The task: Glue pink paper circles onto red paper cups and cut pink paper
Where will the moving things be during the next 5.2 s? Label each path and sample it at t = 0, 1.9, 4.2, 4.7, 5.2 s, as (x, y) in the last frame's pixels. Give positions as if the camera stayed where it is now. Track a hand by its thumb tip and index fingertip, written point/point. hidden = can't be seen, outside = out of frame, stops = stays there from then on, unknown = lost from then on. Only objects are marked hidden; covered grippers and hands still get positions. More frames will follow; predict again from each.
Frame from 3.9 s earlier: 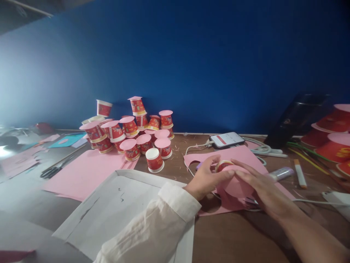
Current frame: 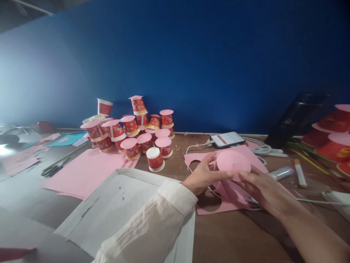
red paper cup with pink circle: (232, 168) (232, 178) (232, 170) (232, 169) (231, 167)

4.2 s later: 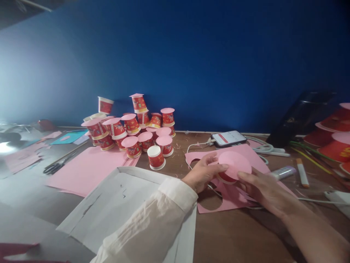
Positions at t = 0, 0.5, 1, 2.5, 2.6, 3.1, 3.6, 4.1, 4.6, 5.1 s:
red paper cup with pink circle: (234, 169) (234, 168) (233, 166) (133, 126) (136, 125) (143, 125) (139, 128) stops
right hand: (233, 171)/(225, 163) (232, 171)/(225, 163) (238, 170)/(232, 167) (241, 161)/(234, 158) (239, 163)/(233, 159) (238, 169)/(231, 162) unknown

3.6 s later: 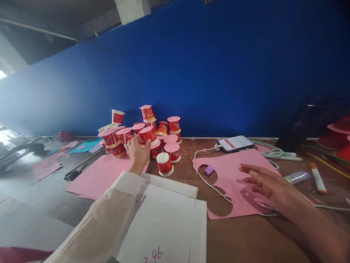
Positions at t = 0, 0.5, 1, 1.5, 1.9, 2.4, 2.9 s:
red paper cup with white base: (165, 164) (165, 164) (165, 164) (165, 164) (171, 158) (180, 151) (233, 174)
left hand: (148, 140)/(141, 135) (198, 165)/(201, 163) (208, 169)/(207, 167) (213, 168)/(208, 160) (178, 151)/(171, 140) (180, 150)/(172, 136) (237, 182)/(227, 161)

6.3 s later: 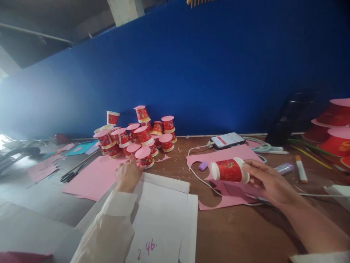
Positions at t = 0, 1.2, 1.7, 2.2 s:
red paper cup with white base: (230, 171) (231, 146) (231, 148) (220, 146)
white marker with orange end: (301, 169) hidden (293, 167) (248, 155)
orange marker cap: (298, 158) hidden (285, 159) (240, 153)
left hand: (144, 166)/(140, 163) (229, 155)/(221, 161) (227, 156)/(222, 160) (220, 154)/(215, 158)
right hand: (240, 164)/(237, 167) (292, 157)/(291, 155) (287, 172)/(297, 173) (254, 159)/(250, 151)

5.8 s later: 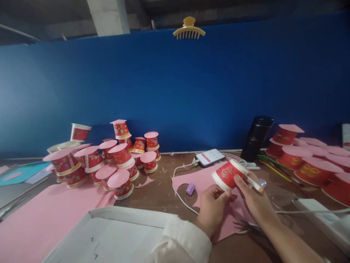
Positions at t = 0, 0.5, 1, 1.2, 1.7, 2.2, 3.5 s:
red paper cup with white base: (229, 175) (228, 178) (230, 178) (233, 180) (232, 176) (230, 175) (219, 172)
left hand: (237, 188)/(230, 193) (222, 180)/(220, 185) (234, 191)/(233, 195) (229, 188)/(230, 192) (232, 190)/(233, 192) (233, 189)/(233, 191) (220, 180)/(219, 184)

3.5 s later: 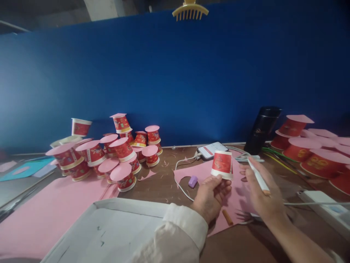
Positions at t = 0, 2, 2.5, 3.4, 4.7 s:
red paper cup with white base: (222, 164) (234, 169) (220, 165) stops
white marker with orange end: (258, 176) hidden (265, 184) (253, 191) (253, 190)
left hand: (224, 172)/(222, 176) (233, 177)/(231, 180) (220, 173)/(219, 176) (223, 174)/(221, 176) (224, 176)/(222, 175)

